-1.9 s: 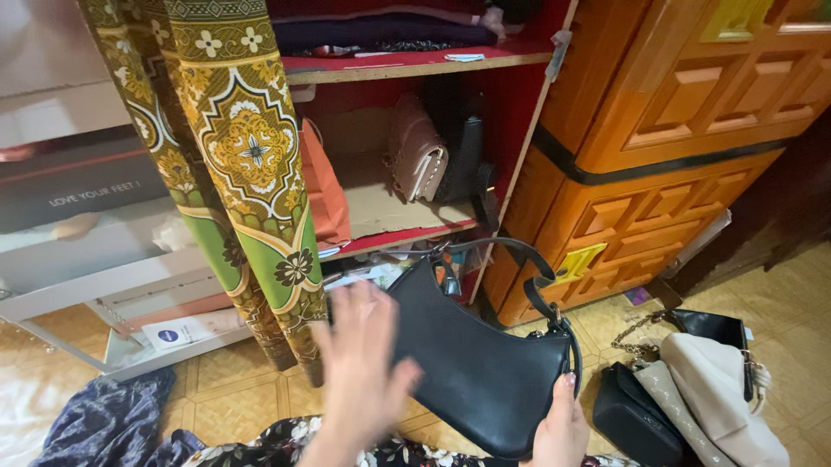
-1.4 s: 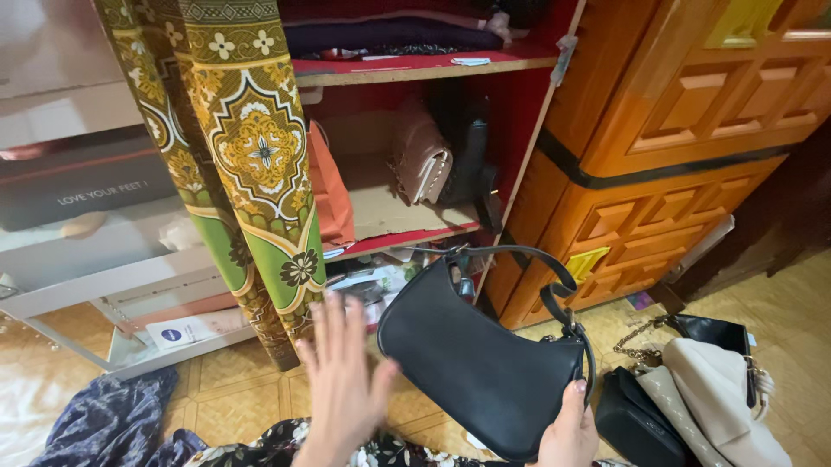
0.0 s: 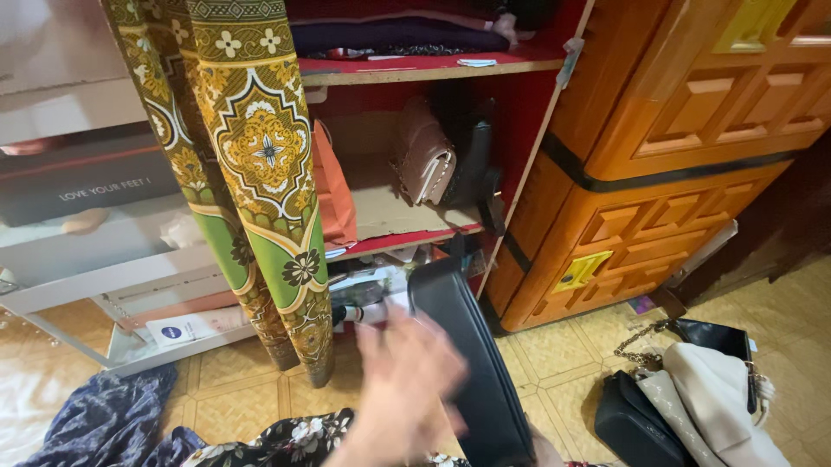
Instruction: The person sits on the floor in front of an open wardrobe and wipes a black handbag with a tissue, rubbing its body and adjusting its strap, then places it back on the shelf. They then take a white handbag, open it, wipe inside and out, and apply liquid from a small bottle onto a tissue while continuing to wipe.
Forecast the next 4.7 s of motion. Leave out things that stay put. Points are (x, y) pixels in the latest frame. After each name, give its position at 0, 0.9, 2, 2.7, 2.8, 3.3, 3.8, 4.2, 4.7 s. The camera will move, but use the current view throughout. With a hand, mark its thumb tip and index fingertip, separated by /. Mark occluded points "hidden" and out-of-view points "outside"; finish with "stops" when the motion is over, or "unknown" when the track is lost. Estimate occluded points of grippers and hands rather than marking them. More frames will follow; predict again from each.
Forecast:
black leather shoulder bag: hidden hidden hidden (478, 363) (488, 365) (494, 365) (496, 360) (458, 353) (458, 383)
left hand: (448, 423)/(449, 361) (417, 318)/(393, 257) (453, 360)/(438, 272) (452, 351)/(415, 273) (487, 405)/(471, 318) (480, 396)/(468, 321) (482, 416)/(477, 343) (489, 445)/(506, 424) (385, 323)/(390, 317)

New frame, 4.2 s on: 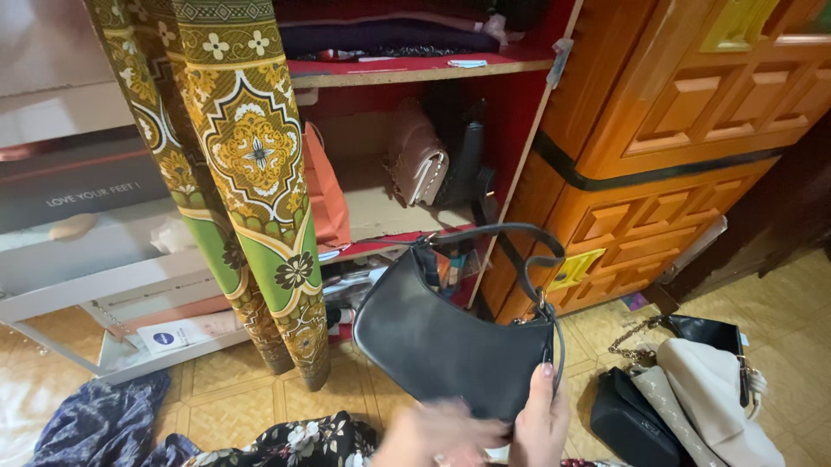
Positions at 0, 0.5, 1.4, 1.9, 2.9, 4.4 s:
black leather shoulder bag: (448, 353) (448, 383) (442, 361) (452, 369) (445, 357) (450, 349)
left hand: (479, 443)/(496, 421) (374, 325)/(379, 319) (378, 327)/(385, 333) (380, 331)/(387, 335) (371, 327)/(378, 330) (372, 319)/(379, 322)
right hand: (546, 374)/(527, 364) (560, 350)/(539, 349) (483, 356)/(522, 307) (525, 330)/(577, 285) (492, 392)/(555, 339) (541, 359)/(614, 330)

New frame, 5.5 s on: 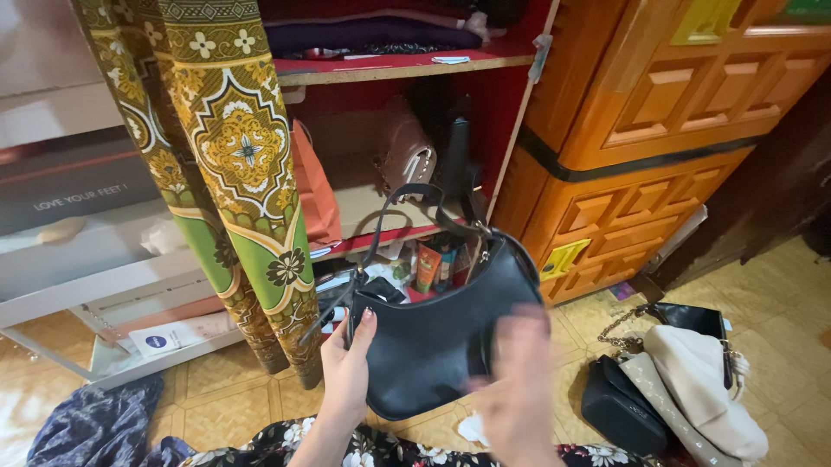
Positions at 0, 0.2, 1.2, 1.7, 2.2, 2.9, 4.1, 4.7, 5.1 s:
black leather shoulder bag: (444, 344) (448, 339) (439, 351) (443, 360) (443, 364) (448, 343) (464, 357) (460, 337) (460, 352)
left hand: (370, 316)/(377, 318) (372, 317)/(377, 318) (369, 326)/(373, 328) (374, 330)/(379, 333) (373, 328)/(380, 341) (362, 316)/(376, 336) (365, 323)/(385, 325) (360, 307)/(382, 313) (365, 308)/(387, 316)
right hand: (479, 393)/(532, 344) (399, 460)/(411, 390) (493, 359)/(522, 308) (507, 324)/(535, 277) (507, 324)/(539, 283) (410, 437)/(440, 353) (378, 455)/(367, 381) (442, 420)/(447, 362) (377, 428)/(377, 384)

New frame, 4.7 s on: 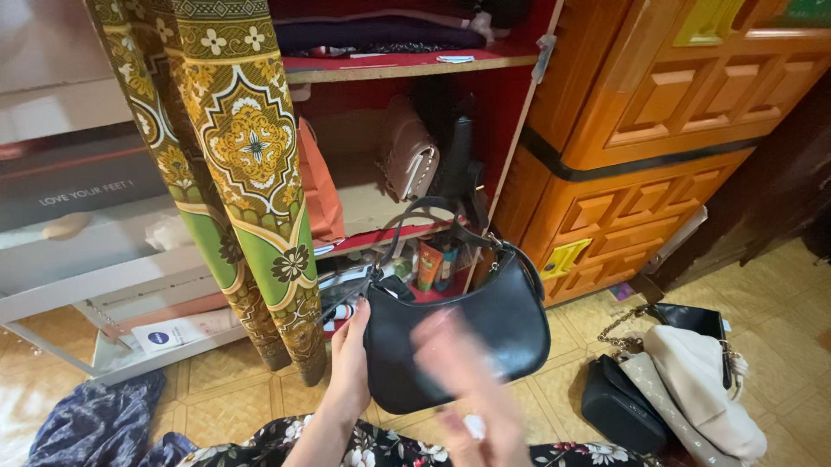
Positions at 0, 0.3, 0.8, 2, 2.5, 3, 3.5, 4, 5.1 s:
black leather shoulder bag: (461, 335) (461, 349) (458, 346) (444, 354) (441, 361) (435, 368) (441, 356) (436, 345) (445, 346)
left hand: (361, 305)/(383, 311) (366, 306)/(388, 314) (362, 311)/(384, 318) (353, 312)/(374, 321) (357, 321)/(379, 330) (358, 320)/(380, 329) (348, 314)/(367, 327) (339, 308)/(359, 326) (353, 311)/(374, 325)
right hand: (444, 416)/(448, 359) (378, 425)/(378, 381) (409, 400)/(434, 330) (495, 375)/(514, 316) (483, 352)/(506, 296) (481, 344)/(511, 292) (509, 381)/(570, 338) (534, 382)/(613, 356) (505, 368)/(562, 325)

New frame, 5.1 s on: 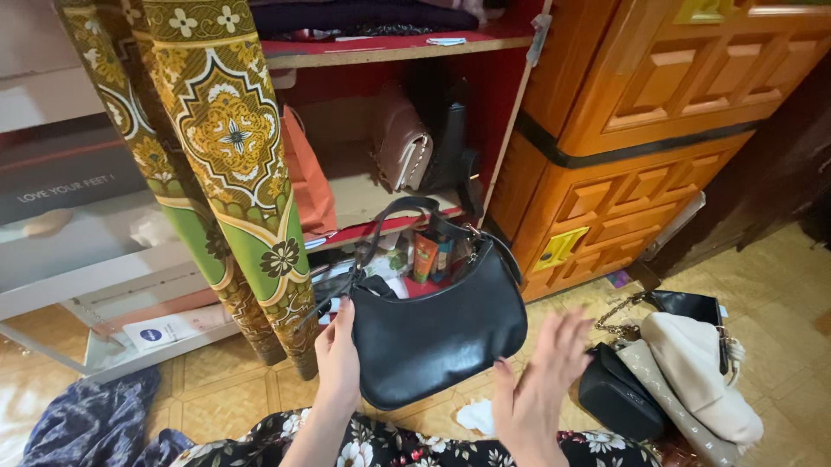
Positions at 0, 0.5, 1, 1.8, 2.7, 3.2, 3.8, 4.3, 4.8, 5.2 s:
black leather shoulder bag: (439, 337) (437, 334) (448, 336) (434, 344) (451, 345) (459, 338) (437, 353) (409, 349) (418, 345) (424, 355)
left hand: (345, 303)/(367, 316) (347, 303)/(368, 312) (350, 306)/(371, 319) (336, 307)/(360, 320) (338, 301)/(350, 294) (427, 322)/(407, 285) (412, 303)/(427, 290) (402, 303)/(413, 282) (410, 305)/(425, 288) (382, 296)/(400, 281)
right hand: (499, 359)/(557, 315) (439, 385)/(466, 331) (387, 429)/(396, 366) (534, 326)/(565, 306) (531, 350)/(526, 324) (459, 368)/(493, 336) (418, 393)/(464, 341) (378, 400)/(421, 315) (423, 408)/(446, 340) (516, 380)/(559, 332)

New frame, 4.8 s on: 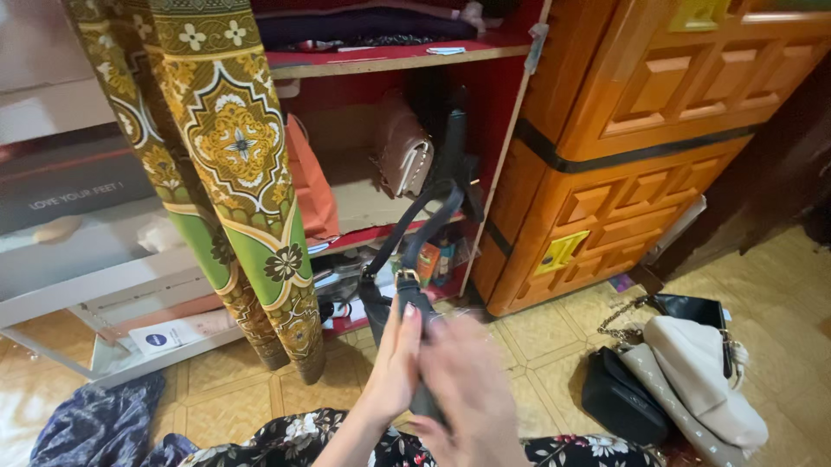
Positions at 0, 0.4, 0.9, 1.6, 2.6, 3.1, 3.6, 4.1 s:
black leather shoulder bag: (421, 350) (426, 360) (420, 359) (421, 369) (451, 344) (436, 339) (450, 329) (457, 326)
left hand: (412, 311)/(426, 293) (384, 302)/(402, 287) (359, 297)/(389, 290) (380, 310)/(401, 298) (400, 321)/(405, 321) (389, 325)/(393, 323) (392, 331)/(396, 320) (395, 333)/(398, 322)
right hand: (425, 412)/(447, 345) (517, 384)/(558, 335) (513, 387)/(530, 325) (447, 418)/(465, 334) (434, 406)/(462, 330) (438, 397)/(459, 331) (392, 432)/(425, 342) (387, 426)/(429, 322)

